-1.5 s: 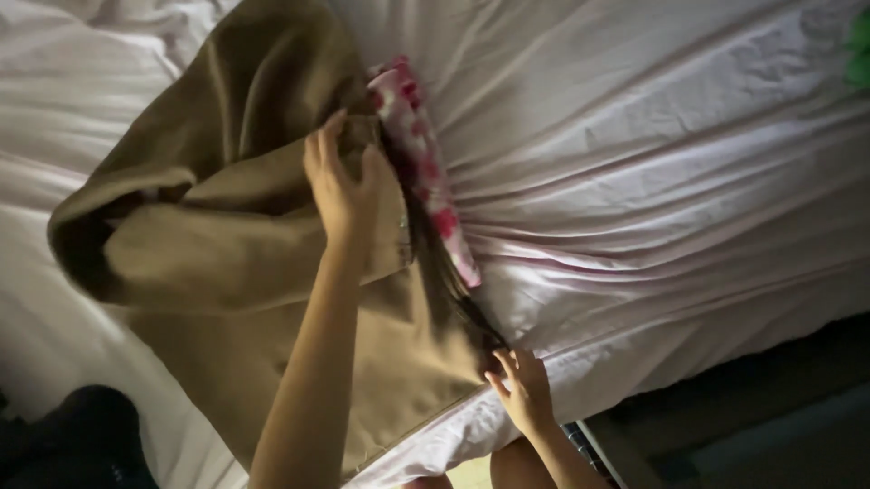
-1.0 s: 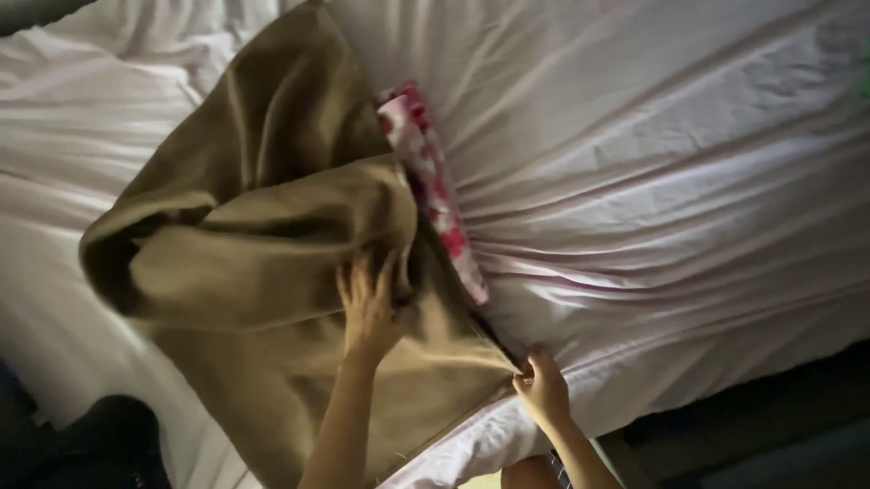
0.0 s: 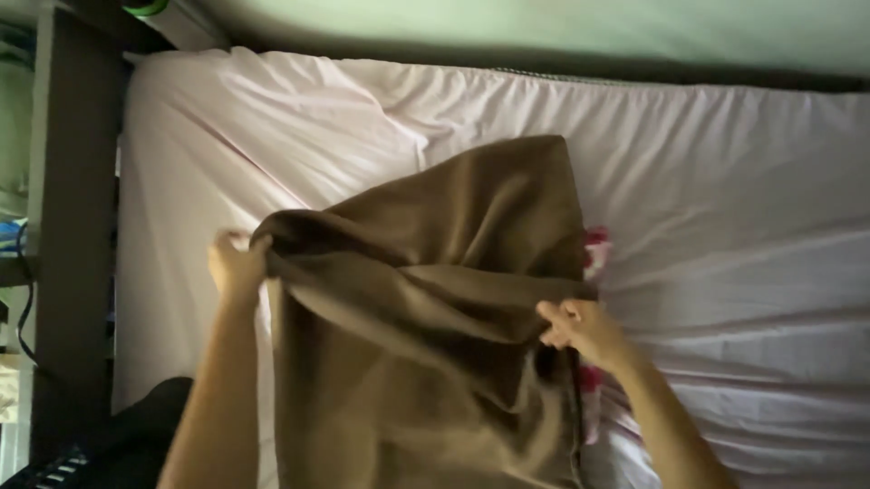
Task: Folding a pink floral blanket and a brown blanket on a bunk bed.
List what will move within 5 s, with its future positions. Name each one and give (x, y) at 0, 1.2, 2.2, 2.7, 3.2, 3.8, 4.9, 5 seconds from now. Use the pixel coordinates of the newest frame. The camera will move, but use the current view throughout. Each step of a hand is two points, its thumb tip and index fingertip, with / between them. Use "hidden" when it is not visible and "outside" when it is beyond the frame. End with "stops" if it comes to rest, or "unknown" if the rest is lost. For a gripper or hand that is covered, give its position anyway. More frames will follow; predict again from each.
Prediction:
brown blanket: (432, 323) (424, 306) (430, 290) (432, 284) (443, 297) (415, 307) (451, 318) (454, 327)
left hand: (267, 238)/(246, 240) (302, 237)/(301, 242) (255, 151)/(252, 157) (292, 194)/(289, 158) (306, 267)/(328, 248) (260, 213)/(254, 202) outside outside
right hand: (539, 317)/(552, 337) (563, 205)/(572, 195) (577, 152)/(576, 158) (545, 148)/(547, 137) (540, 146)/(541, 138) (599, 147)/(602, 127) (570, 468)/(590, 446) (575, 483)/(586, 465)

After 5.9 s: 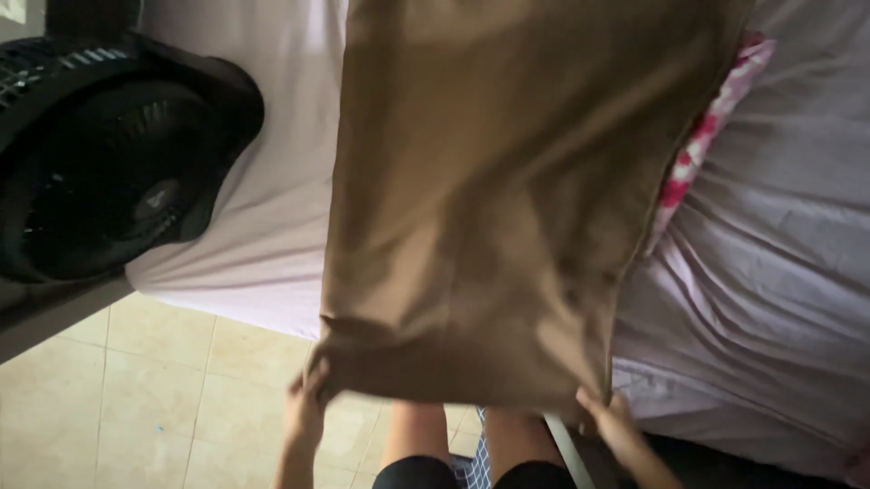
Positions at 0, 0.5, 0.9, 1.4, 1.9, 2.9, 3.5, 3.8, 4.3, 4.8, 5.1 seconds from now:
brown blanket: (503, 170) (521, 105) (515, 107) (503, 108) (521, 100) (618, 123) (608, 149) (609, 144) (610, 210) (693, 141) (587, 124)
left hand: (322, 363)/(330, 355) (313, 122)/(309, 120) outside (372, 82)/(310, 68) (381, 43)/(360, 44) (618, 194)/(652, 110) (550, 158)/(551, 109) (592, 58)/outside (668, 161)/(705, 97) (714, 131)/(779, 90) (457, 165)/(498, 149)
right hand: (582, 384)/(582, 394) (709, 185)/(700, 175) (784, 88)/(763, 72) (638, 142)/(686, 141) (697, 152)/(712, 169) (676, 188)/(699, 155) (673, 218)/(699, 205) (712, 139)/(787, 109) (712, 180)/(731, 108) (807, 274)/(851, 174) (579, 275)/(596, 216)

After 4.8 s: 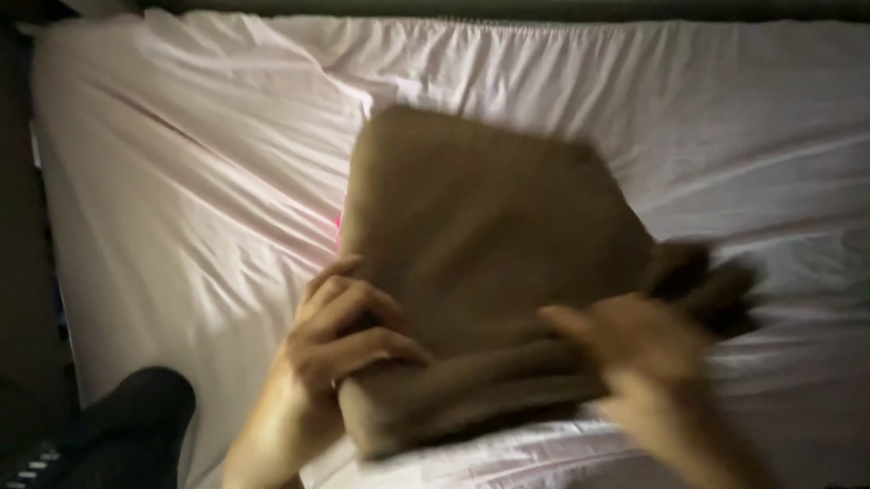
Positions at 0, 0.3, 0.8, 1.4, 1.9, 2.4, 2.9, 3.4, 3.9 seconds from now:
brown blanket: (496, 272) (448, 253) (410, 248) (645, 243) (714, 239) (733, 270) stops
pink floral blanket: (339, 225) (339, 225) (534, 205) (542, 214) (622, 238) (660, 272) stops
left hand: (411, 377)/(423, 347) (348, 361)/(373, 333) (355, 247)/(318, 240) (595, 247)/(551, 230) (518, 291)/(512, 280) (419, 323)/(425, 307) (344, 457)/(352, 438) outside outside
right hand: (603, 366)/(559, 307) (495, 392)/(478, 341) (489, 257)/(522, 236) (751, 263)/(813, 246) (646, 268)/(660, 249) (540, 304)/(545, 285) (458, 453)/(455, 436) outside outside

